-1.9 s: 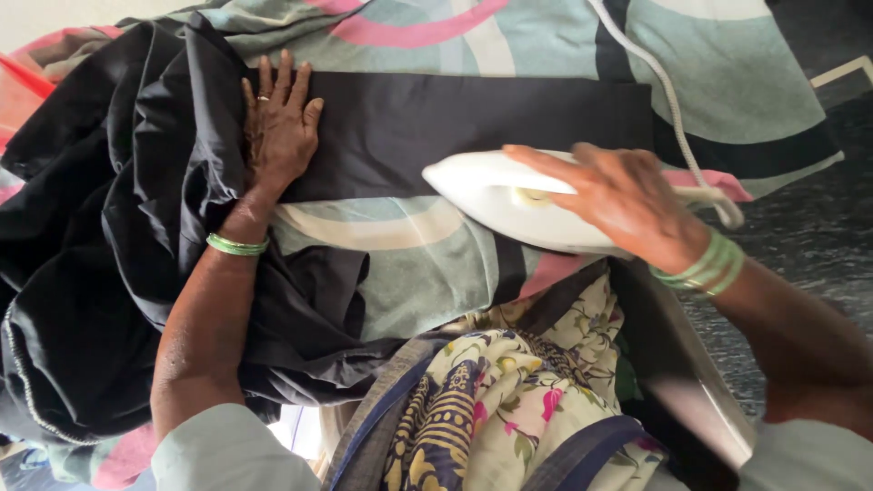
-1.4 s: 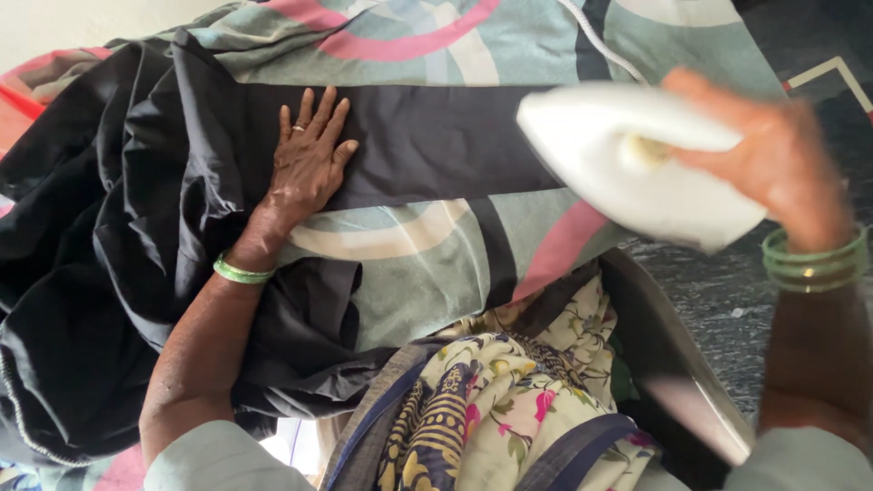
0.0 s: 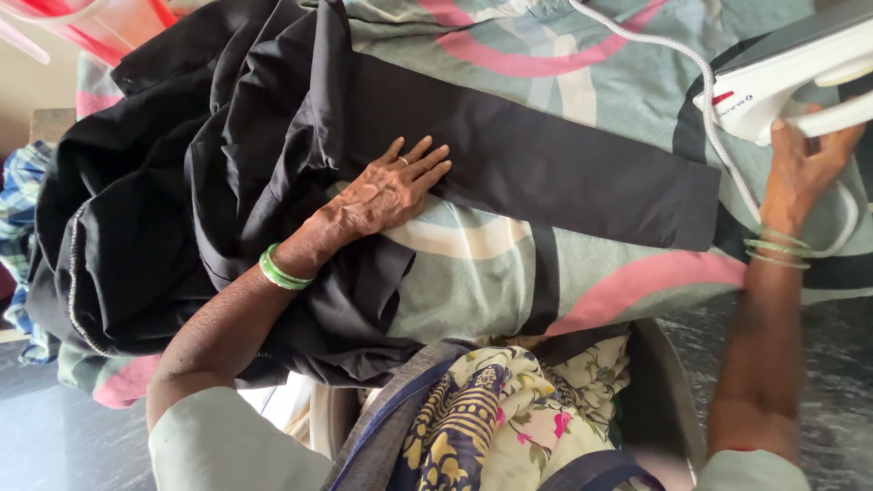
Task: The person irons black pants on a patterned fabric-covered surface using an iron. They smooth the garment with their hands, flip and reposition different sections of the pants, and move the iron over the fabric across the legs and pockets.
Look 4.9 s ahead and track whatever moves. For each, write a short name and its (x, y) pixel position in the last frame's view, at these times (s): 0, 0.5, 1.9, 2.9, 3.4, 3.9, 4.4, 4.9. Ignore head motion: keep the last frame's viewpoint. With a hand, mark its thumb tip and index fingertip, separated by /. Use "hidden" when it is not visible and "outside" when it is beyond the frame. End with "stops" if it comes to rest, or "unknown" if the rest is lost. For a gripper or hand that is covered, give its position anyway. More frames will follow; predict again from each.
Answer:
white electric iron: (791, 79) (805, 92) stops
black pants: (348, 136) (348, 136) (234, 284) (377, 134) (376, 130) (368, 107) (317, 137) (326, 153)
left hand: (422, 199)/(447, 162) (437, 190)/(451, 165) (213, 245)/(233, 175) (366, 46)/(355, 49) (382, 34)/(368, 28) (328, 190)/(359, 132) (182, 93)/(197, 94) (150, 81)/(151, 90)
right hand: (783, 139)/(849, 105) (528, 233)/(545, 184) (703, 415)/(673, 387) (729, 189)/(728, 181) (724, 236)/(802, 192) (743, 228)/(816, 186) (744, 215)/(818, 160) (783, 222)/(842, 168)

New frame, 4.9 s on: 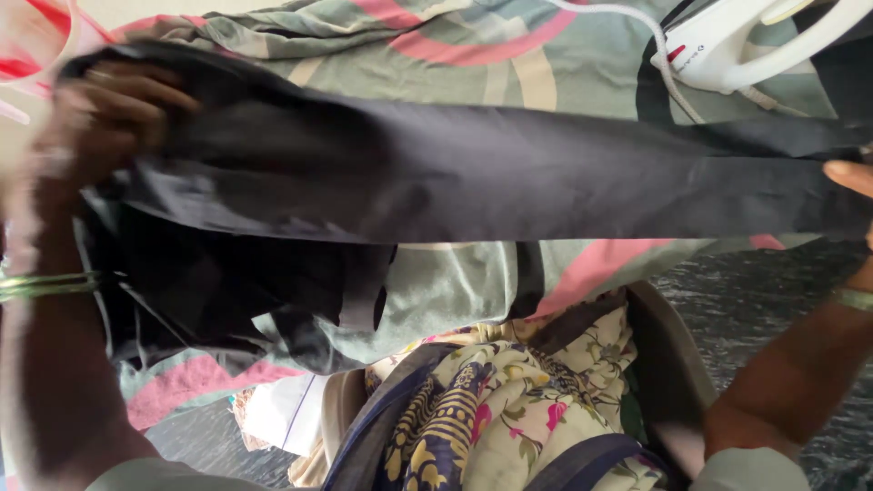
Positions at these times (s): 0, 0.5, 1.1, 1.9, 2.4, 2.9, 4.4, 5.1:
black pants: (314, 177) (337, 175) (337, 186) (339, 186) (344, 180) (325, 181) (300, 142) (308, 130)
left hand: (144, 133)/(146, 140) (217, 154)/(220, 157) (380, 168)/(389, 130) (369, 106)/(360, 95) (368, 102)/(364, 96) (319, 162)/(326, 149) (303, 182)/(297, 204) (302, 169)/(280, 154)
right hand: (789, 182)/(844, 117) (789, 198)/(826, 143) (790, 210)/(831, 158) (451, 249)/(428, 208) (480, 254)/(439, 224) (425, 236)/(383, 199) (347, 69)/(374, 72) (356, 53)/(359, 31)

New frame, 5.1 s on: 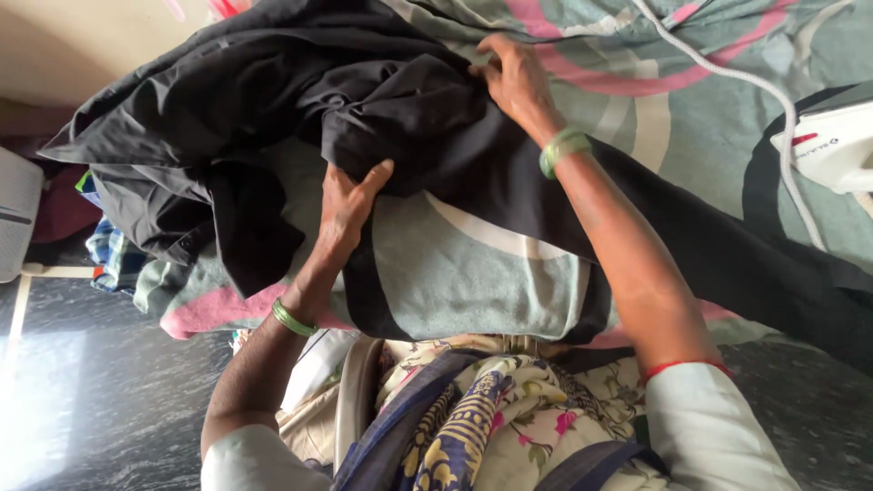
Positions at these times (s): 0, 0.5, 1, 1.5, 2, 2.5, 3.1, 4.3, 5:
black pants: (402, 130) (413, 161) (396, 201) (386, 195) (380, 197) (379, 202) (390, 200) (385, 188) (393, 192)
left hand: (388, 166)/(368, 144) (395, 164)/(380, 148) (380, 240)/(372, 211) (371, 244)/(361, 206) (356, 253)/(355, 232) (340, 259)/(343, 259) (379, 203)/(380, 192) (459, 159)/(468, 153) (442, 167)/(463, 138)
right hand: (472, 72)/(481, 52) (565, 264)/(554, 214) (611, 305)/(564, 269) (495, 154)/(498, 136) (463, 143)/(479, 143) (537, 174)/(535, 178) (585, 206)/(586, 184) (518, 308)/(504, 263) (530, 307)/(512, 264)

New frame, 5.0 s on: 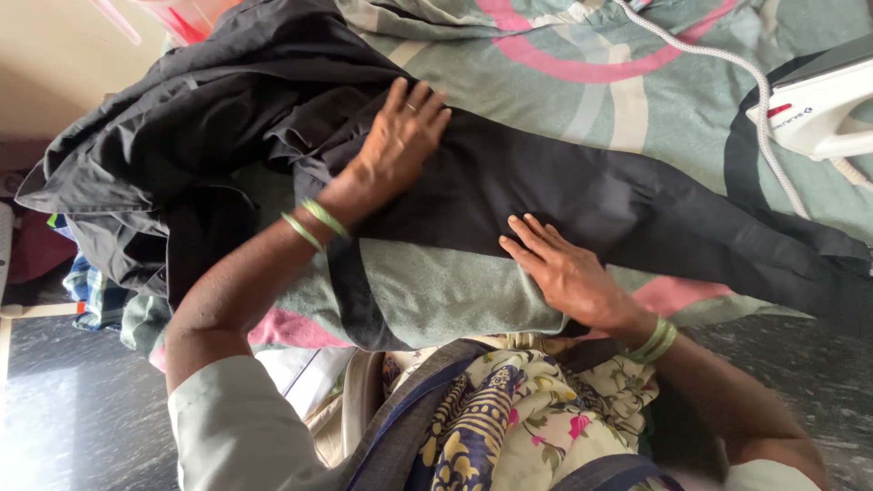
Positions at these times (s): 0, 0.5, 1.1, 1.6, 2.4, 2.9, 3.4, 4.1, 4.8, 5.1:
white electric iron: (821, 106) (821, 106) (821, 106) (821, 106) (821, 106) (821, 106) (821, 106) (821, 106) (780, 84) (575, 197)
left hand: (427, 143)/(446, 112) (468, 208)/(481, 168) (494, 208)/(499, 156) (500, 251)/(509, 192) (499, 255)/(511, 196) (497, 259)/(512, 202) (495, 264)/(514, 209) (496, 286)/(525, 236) (504, 306)/(539, 260) (485, 345)/(518, 302)
right hand: (526, 273)/(505, 233) (525, 220)/(531, 165) (609, 232)/(635, 182) (744, 313)/(740, 276) (798, 340)/(794, 294) (800, 323)/(783, 280) (792, 330)/(774, 294) (824, 198)/outside (854, 89)/outside (612, 197)/(579, 162)

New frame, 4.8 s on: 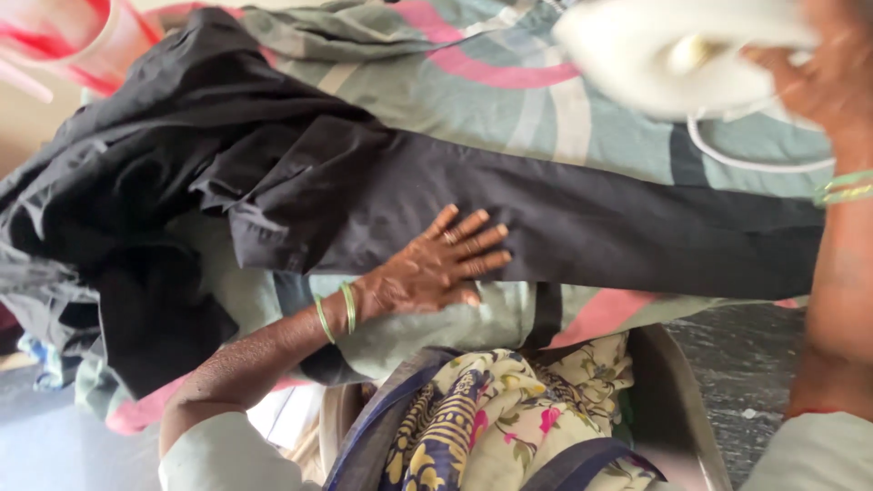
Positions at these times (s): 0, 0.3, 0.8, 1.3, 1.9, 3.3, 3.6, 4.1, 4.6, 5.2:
white electric iron: (689, 55) (515, 194) (504, 147) (494, 142) (475, 134) (406, 165) (386, 181) (374, 210) (468, 183) (499, 161)
black pants: (314, 184) (314, 184) (314, 184) (321, 174) (305, 176) (287, 167) stops
left hand: (481, 305)/(507, 254) (468, 345)/(493, 299) (414, 234)/(425, 208) (375, 104)/(370, 101) (378, 155)/(392, 136) (351, 122)/(362, 95) (329, 177)/(341, 163) (304, 195)/(323, 168) (301, 195)/(322, 170) (395, 185)/(388, 137)
right hand: (773, 43)/outside (562, 183)/(523, 155) (542, 134)/(504, 89) (532, 135)/(495, 88) (513, 119)/(477, 74) (455, 145)/(407, 121) (438, 163)/(387, 146) (429, 204)/(370, 191) (534, 173)/(491, 146) (549, 150)/(503, 118)

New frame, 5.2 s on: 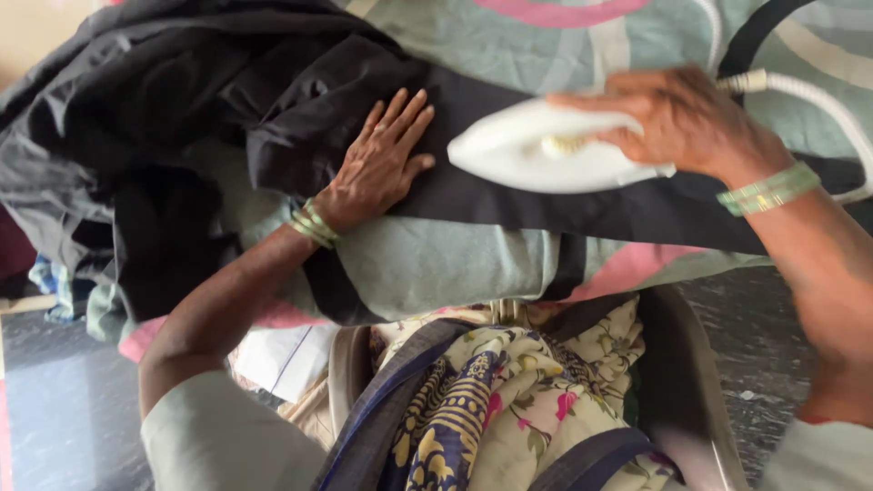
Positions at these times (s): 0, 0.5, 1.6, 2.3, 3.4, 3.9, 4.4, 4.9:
white electric iron: (559, 146) (612, 161) (547, 199) (648, 189) (649, 141) (664, 122) (677, 106) (634, 177)
black pants: (327, 120) (327, 120) (327, 120) (327, 120) (327, 120) (327, 120) (285, 135) (308, 138)
left hand: (430, 160)/(428, 108) (434, 177)/(432, 123) (419, 175)/(423, 119) (416, 182)/(417, 130) (402, 232)/(439, 188) (377, 178)/(423, 148) (241, 182)/(291, 156) (445, 169)/(461, 148)
right hand: (600, 139)/(558, 100) (652, 158)/(624, 112) (572, 204)/(532, 174) (692, 197)/(667, 155) (675, 131)/(656, 88) unknown

